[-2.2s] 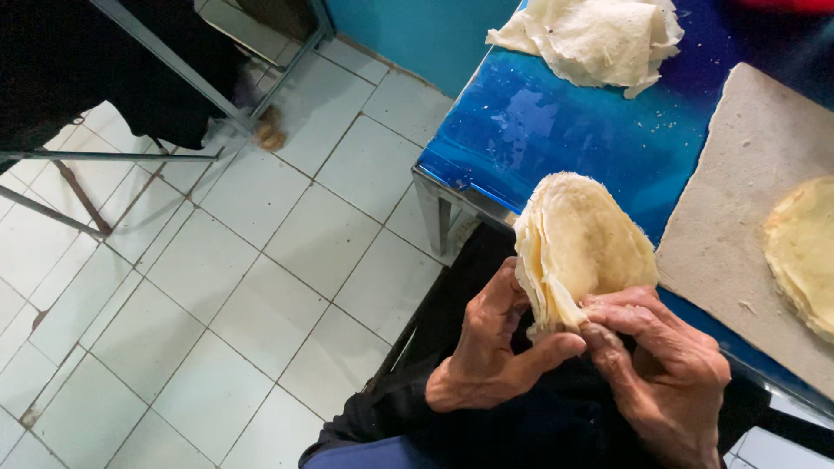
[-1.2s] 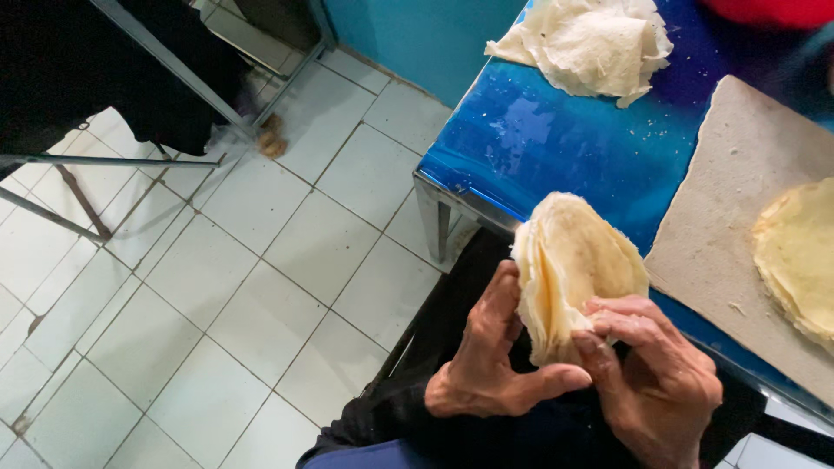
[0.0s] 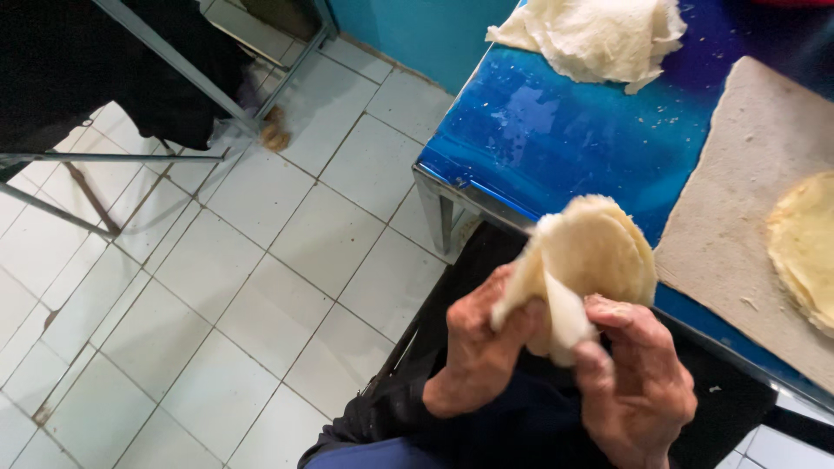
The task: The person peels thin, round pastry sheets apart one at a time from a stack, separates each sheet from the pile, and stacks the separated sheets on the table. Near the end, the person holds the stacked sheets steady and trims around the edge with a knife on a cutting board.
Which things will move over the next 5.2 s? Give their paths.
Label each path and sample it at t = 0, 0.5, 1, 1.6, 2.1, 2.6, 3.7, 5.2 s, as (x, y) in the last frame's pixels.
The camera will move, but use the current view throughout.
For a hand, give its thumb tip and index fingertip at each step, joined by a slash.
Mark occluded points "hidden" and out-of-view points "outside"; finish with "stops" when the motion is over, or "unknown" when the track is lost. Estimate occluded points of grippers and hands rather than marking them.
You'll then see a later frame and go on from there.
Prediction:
stack of round pastry sheets: (580, 261) (603, 417) (606, 434) (599, 412) (565, 392) (506, 323) (540, 328) (634, 295)
thin round pastry sheet: (568, 317) outside outside (682, 446) outside outside outside outside
left hand: (539, 302)/(545, 271) (597, 425)/(620, 407) (625, 428)/(629, 423) (594, 405)/(604, 399) (540, 356)/(570, 347) (459, 300)/(488, 281) (498, 301)/(528, 289) (578, 273)/(628, 263)
right hand: (589, 345)/(607, 314) outside/(699, 442) outside/(685, 452) (685, 459)/(677, 421) outside outside outside (769, 375)/(788, 360)

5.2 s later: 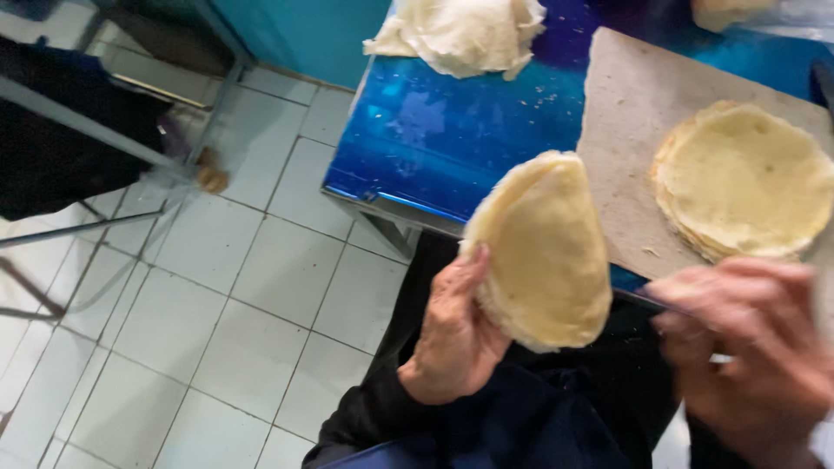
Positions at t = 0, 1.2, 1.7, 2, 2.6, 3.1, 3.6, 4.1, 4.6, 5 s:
stack of round pastry sheets: (541, 254) (544, 251) (533, 280) (477, 278) (468, 160) stops
thin round pastry sheet: hidden (586, 243) (688, 275) (748, 297) (755, 244) (572, 318) (588, 334) (586, 328) (578, 333) (579, 344)
left hand: (476, 246)/(522, 226) (531, 280)/(551, 241) (479, 276)/(512, 260) (433, 272)/(459, 255) (539, 266)/(529, 185) (517, 283)/(586, 289) (567, 367)/(591, 327) (570, 351)/(573, 339) (558, 354)/(559, 345) (548, 329)/(549, 319)
right hand: (652, 297)/(658, 280) (589, 284)/(603, 268) (799, 267)/(780, 255) outside (809, 271)/(827, 249) (568, 375)/(581, 346) (588, 374)/(584, 345) (569, 369)/(575, 349) (586, 363)/(583, 347) (589, 362)/(587, 348)

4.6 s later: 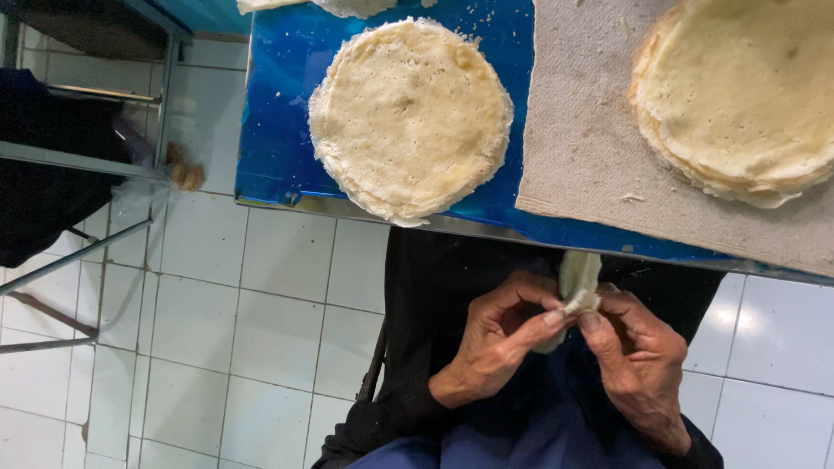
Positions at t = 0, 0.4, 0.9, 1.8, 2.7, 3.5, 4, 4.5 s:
thin round pastry sheet: (577, 289) (580, 298) (595, 304) (664, 341) outside (766, 28) (769, 57) (773, 75)
thin round pastry sheet: hidden (550, 296) (533, 304) (513, 328) (486, 296) (491, 294) (501, 294) (543, 321)
left hand: (556, 321)/(556, 310) (544, 289)/(545, 275) (504, 291)/(512, 279) (479, 307)/(499, 294) (471, 283)/(491, 273) (477, 285)/(493, 276) (483, 289)/(498, 278) (511, 289)/(553, 291)
right hand: (591, 319)/(586, 300) (595, 317)/(591, 301) (614, 317)/(607, 305) (764, 368)/(732, 351) outside (794, 148)/(795, 101) (778, 182)/(782, 139) (697, 283)/(707, 239)

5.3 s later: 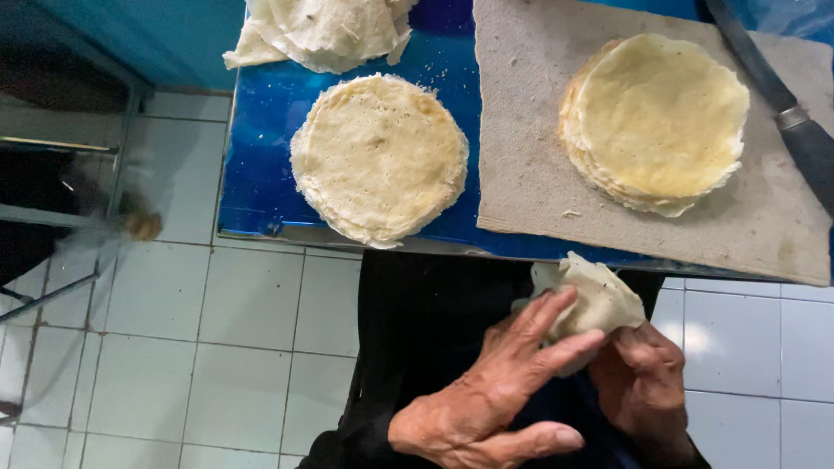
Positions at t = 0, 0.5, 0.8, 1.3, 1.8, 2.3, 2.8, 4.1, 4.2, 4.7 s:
stack of round pastry sheets: (379, 159) (379, 159) (379, 159) (379, 159) (379, 159) (379, 159) (379, 159) (402, 210) stops
thin round pastry sheet: (589, 302) outside (656, 86) (648, 98) (667, 91) (646, 106) (629, 122) stops
left hand: (569, 448)/(584, 336) (525, 388)/(537, 315) (517, 373)/(527, 307) (555, 375)/(576, 312) (619, 227)/(635, 155) (623, 238)/(632, 171) (379, 256)/(354, 232) (396, 273)/(385, 265) (398, 273)/(389, 264) (427, 293)/(385, 268)
right hand: (631, 342)/(601, 308) (793, 156)/outside (666, 151)/(661, 119) (677, 113)/(665, 99) (735, 12)/(731, 9) (683, 94)/(676, 56) (428, 220)/(399, 194) (422, 248)/(414, 237) (428, 251)/(418, 242) (435, 254)/(434, 240)

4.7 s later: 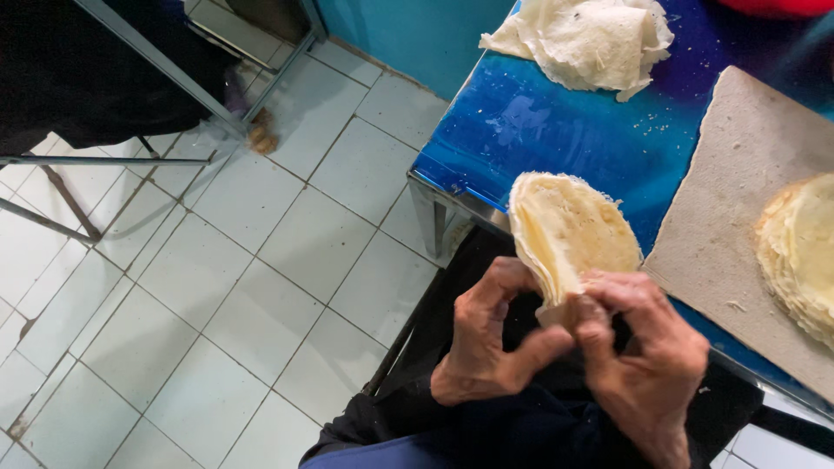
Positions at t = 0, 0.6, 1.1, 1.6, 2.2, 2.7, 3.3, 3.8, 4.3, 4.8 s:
stack of round pastry sheets: (572, 242) (620, 380) (597, 430) (596, 425) (565, 384) (545, 357) (553, 364) (566, 373) (648, 379) (665, 381)
thin round pastry sheet: hidden hidden (627, 440) (628, 454) outside (771, 388) outside outside outside outside
left hand: (564, 330)/(541, 289) (586, 445)/(590, 421) (601, 437)/(599, 392) (586, 418)/(593, 411) (515, 338)/(540, 337) (501, 317)/(527, 310) (509, 324)/(528, 328) (517, 330)/(534, 332) (587, 343)/(633, 337) (599, 379)/(642, 374)
right hand: (586, 300)/(593, 286) (617, 434)/(646, 418) (623, 458)/(619, 442) (641, 458)/(633, 433) outside unknown

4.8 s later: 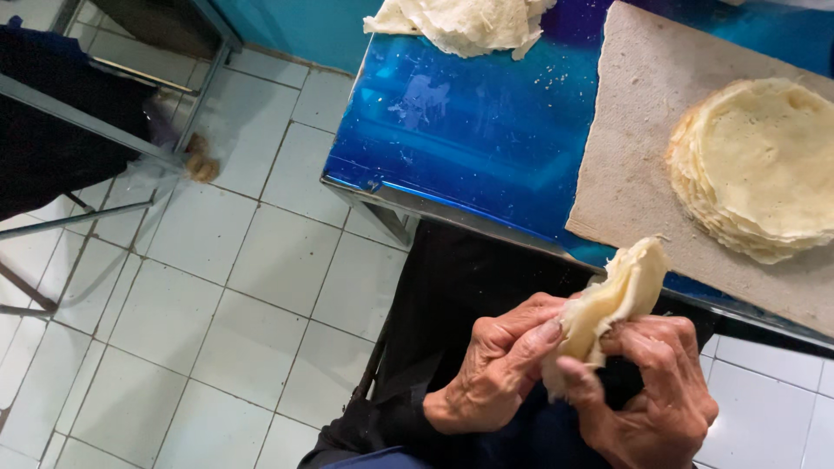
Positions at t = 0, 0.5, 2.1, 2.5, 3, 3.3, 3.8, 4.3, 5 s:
stack of round pastry sheets: (606, 310) (593, 295) (472, 290) (476, 294) (557, 307) (605, 303) (620, 298) (614, 289) (546, 315)
thin round pastry sheet: hidden (617, 337) outside (773, 140) (775, 163) stops
left hand: (549, 323)/(587, 309) (567, 325)/(573, 306) (420, 262)/(429, 258) (430, 268)/(441, 266) (501, 281)/(530, 273) (563, 319)/(589, 312) (581, 341)/(602, 336) (590, 335)/(585, 320) (522, 299)/(518, 287)
right hand: (559, 354)/(608, 337) (628, 360)/(629, 333) outside (750, 190)/(747, 166) (685, 300)/(693, 277) (565, 364)/(615, 333) (599, 350)/(622, 331) (625, 363)/(633, 335) (660, 346)/(642, 332)

